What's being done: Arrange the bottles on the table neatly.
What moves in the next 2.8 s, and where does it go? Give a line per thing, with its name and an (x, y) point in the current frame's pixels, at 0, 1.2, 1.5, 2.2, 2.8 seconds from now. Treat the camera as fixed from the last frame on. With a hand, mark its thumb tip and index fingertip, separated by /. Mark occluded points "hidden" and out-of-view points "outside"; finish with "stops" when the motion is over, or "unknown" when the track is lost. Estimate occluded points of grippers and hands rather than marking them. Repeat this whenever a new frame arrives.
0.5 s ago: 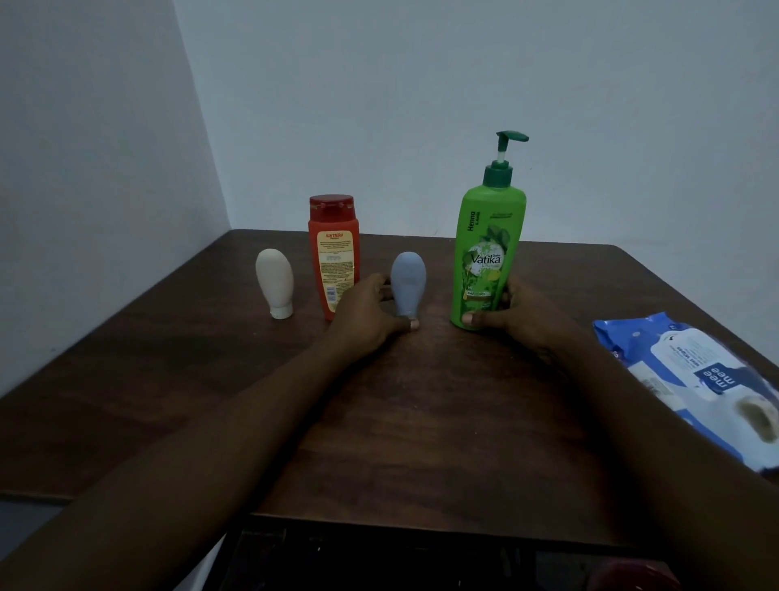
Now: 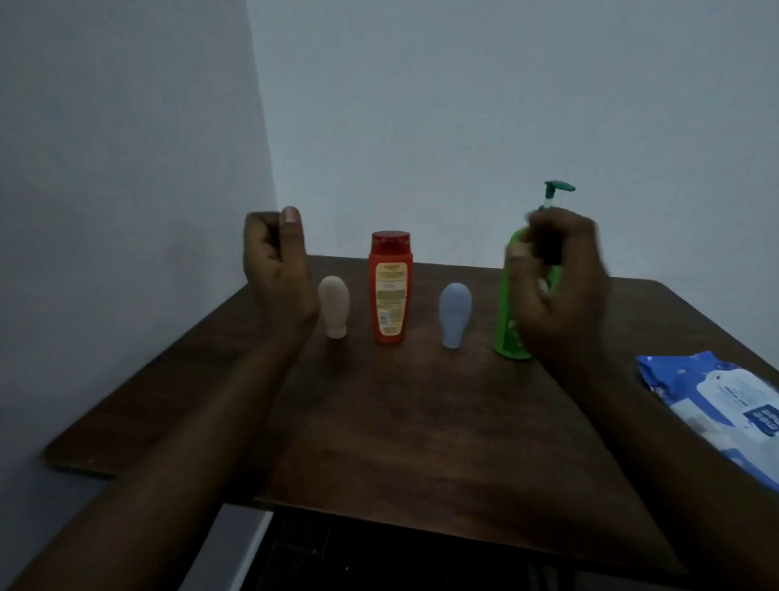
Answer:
left hand: (289, 211)/(296, 230) (342, 341)/(336, 308) (344, 340)/(336, 306) (342, 341)/(332, 297) (341, 340)/(329, 299)
right hand: (519, 247)/(532, 221) (384, 330)/(400, 306) stops

